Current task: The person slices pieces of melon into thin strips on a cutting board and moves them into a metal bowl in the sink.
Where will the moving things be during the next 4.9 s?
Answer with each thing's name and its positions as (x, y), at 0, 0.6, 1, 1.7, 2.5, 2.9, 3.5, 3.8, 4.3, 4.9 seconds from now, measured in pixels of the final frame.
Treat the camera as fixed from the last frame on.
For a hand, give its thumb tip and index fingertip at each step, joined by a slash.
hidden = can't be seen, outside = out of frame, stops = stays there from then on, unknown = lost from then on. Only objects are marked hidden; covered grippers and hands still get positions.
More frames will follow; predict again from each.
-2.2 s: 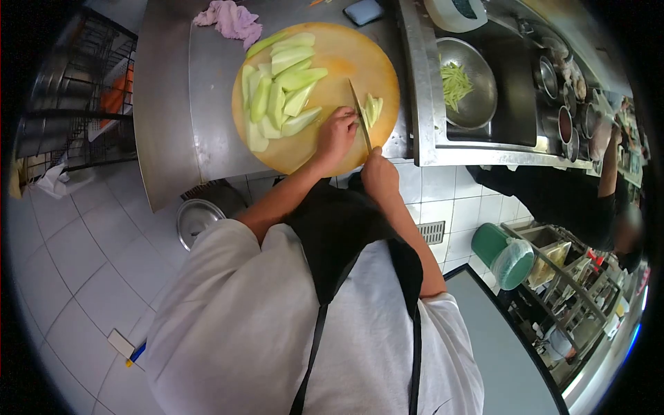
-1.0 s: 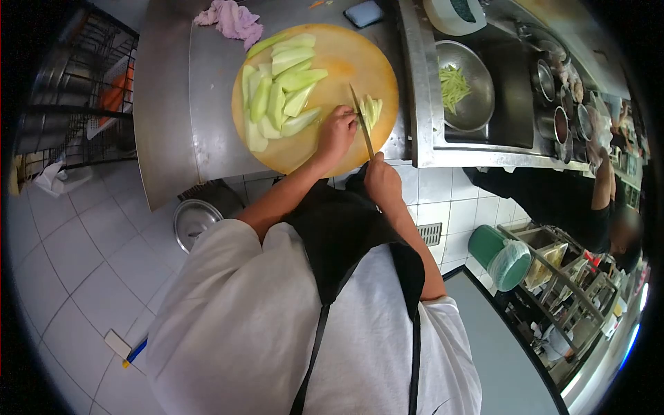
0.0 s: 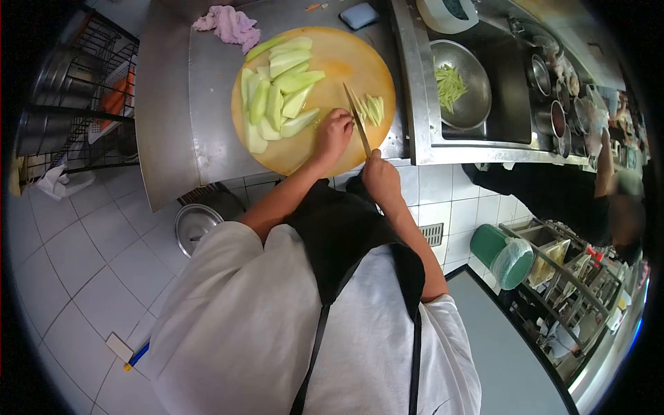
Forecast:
kitchen knife with orange handle: (360, 128) (359, 121) (373, 116) (403, 165) (394, 145) (372, 145) (471, 132) (496, 151) (418, 143) (389, 140)
bunch of thin melon strips: (371, 109) (371, 109) (371, 109) (371, 109) (372, 109) (362, 105) (477, 92) (471, 98) hidden hidden
left hand: (351, 124)/(351, 119) (347, 118)/(347, 109) (346, 119)/(347, 106) (355, 119)/(368, 104) (374, 114)/(355, 95) (373, 101)/(357, 91) (471, 64)/(453, 46) (430, 54)/(420, 47) (363, 128)/(359, 114) (344, 100)/(345, 91)
right hand: (371, 162)/(375, 162) (373, 158)/(375, 157) (383, 153)/(398, 151) (416, 194)/(427, 191) (399, 166)/(393, 171) (379, 161)/(379, 167) (466, 153)/(466, 158) (487, 169)/(480, 170) (420, 172)/(415, 174) (396, 171)/(401, 165)

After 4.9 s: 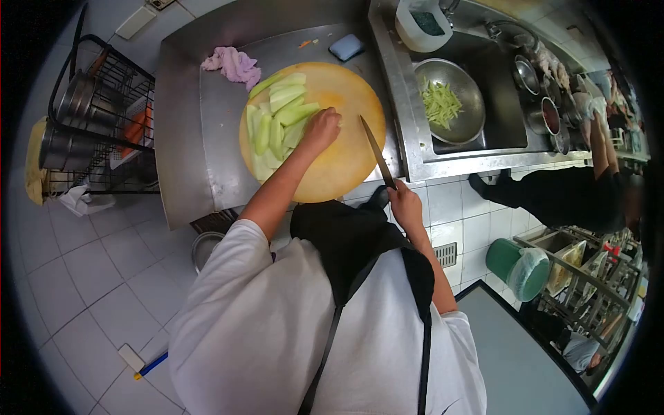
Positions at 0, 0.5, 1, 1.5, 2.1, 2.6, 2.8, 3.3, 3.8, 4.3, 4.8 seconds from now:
kitchen knife with orange handle: (381, 161) (366, 169) (410, 159) (451, 181) (412, 166) (411, 170) (390, 171) (380, 163) (371, 157) (372, 146) (368, 152)
long pale green melon piece: (299, 113) (299, 113) (299, 113) (299, 113) (301, 112) (328, 118) (349, 139) (357, 131) stops
left hand: (337, 128)/(338, 119) (339, 125)/(335, 124) (398, 97)/(394, 94) (428, 103)/(434, 95) (297, 117)/(296, 110) (330, 123)/(329, 115) (352, 134)/(351, 128) (355, 122)/(349, 114) stops
right hand: (390, 189)/(394, 183) (379, 192)/(376, 189) (416, 190)/(414, 184) (444, 204)/(440, 204) (414, 200)/(412, 195) (411, 205)/(411, 199) (400, 203)/(403, 197) (389, 196)/(394, 191) (380, 188)/(384, 184) (377, 185)/(382, 182) (373, 189)/(378, 187)

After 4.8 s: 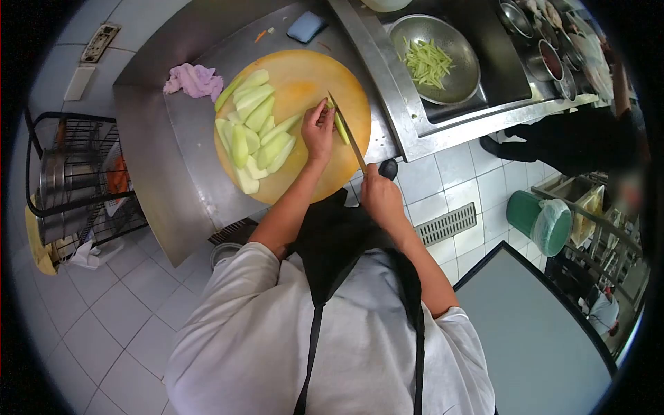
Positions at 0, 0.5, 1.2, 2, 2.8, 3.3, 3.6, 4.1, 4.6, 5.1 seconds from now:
kitchen knife with orange handle: (352, 140) (349, 136) (345, 119) (338, 122) (345, 119) (341, 124) (342, 131) (341, 130) (338, 124) (334, 119)
left hand: (333, 110)/(328, 101) (334, 111)/(328, 100) (328, 112)/(325, 105) (327, 112)/(325, 106) (327, 114)/(323, 108) (327, 114)/(323, 108) (327, 114)/(322, 109) stops
right hand: (366, 180)/(371, 178) (364, 175)/(368, 172) (356, 149)/(363, 149) (357, 157)/(358, 141) (358, 156)/(352, 128) (357, 158)/(364, 159) (358, 165)/(365, 164) (358, 165)/(363, 163) (354, 159)/(360, 159) (350, 155)/(354, 154)

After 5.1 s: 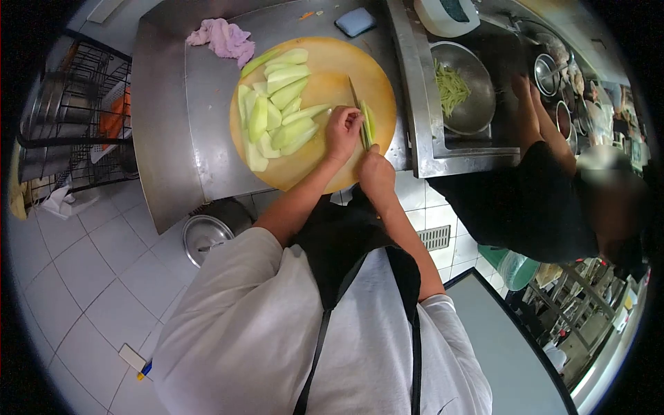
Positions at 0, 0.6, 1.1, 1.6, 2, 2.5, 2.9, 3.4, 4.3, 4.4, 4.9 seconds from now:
kitchen knife with orange handle: (362, 119) (377, 119) (383, 138) (379, 140) (377, 137) (404, 140) (389, 155) (362, 172) (361, 151) stops
long pale green melon piece: (363, 128) (364, 128) (367, 126) (367, 127) (365, 126) (368, 123) (356, 128) (316, 84) (348, 123) stops
left hand: (361, 116)/(356, 112) (361, 121)/(356, 105) (364, 115)/(361, 102) (368, 120)/(364, 112) (365, 118)/(361, 110) (362, 112)/(370, 107) (348, 126)/(348, 121) (315, 103)/(307, 104) (351, 123)/(344, 119) stops
right hand: (369, 157)/(372, 157) (381, 156)/(388, 159) (384, 171)/(390, 175) (381, 173)/(386, 176) (380, 170)/(385, 173) (399, 174)/(402, 180) (388, 190)/(390, 194) (376, 202)/(381, 203) (368, 185)/(372, 186) stops

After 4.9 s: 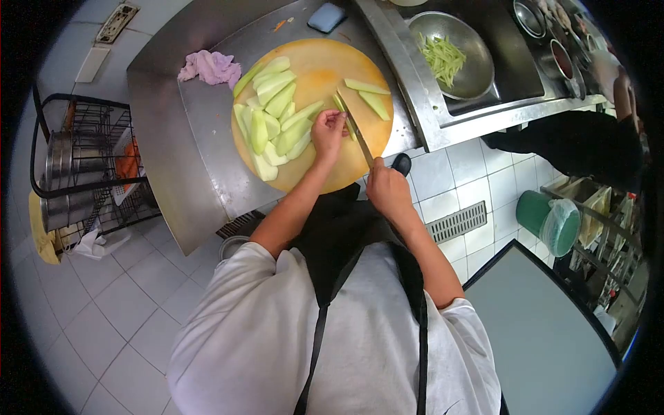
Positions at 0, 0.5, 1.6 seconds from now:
kitchen knife with orange handle: (359, 137) (357, 133) (344, 113)
right hand: (373, 173)/(379, 172) (372, 170)/(377, 171) (359, 151)/(363, 150)

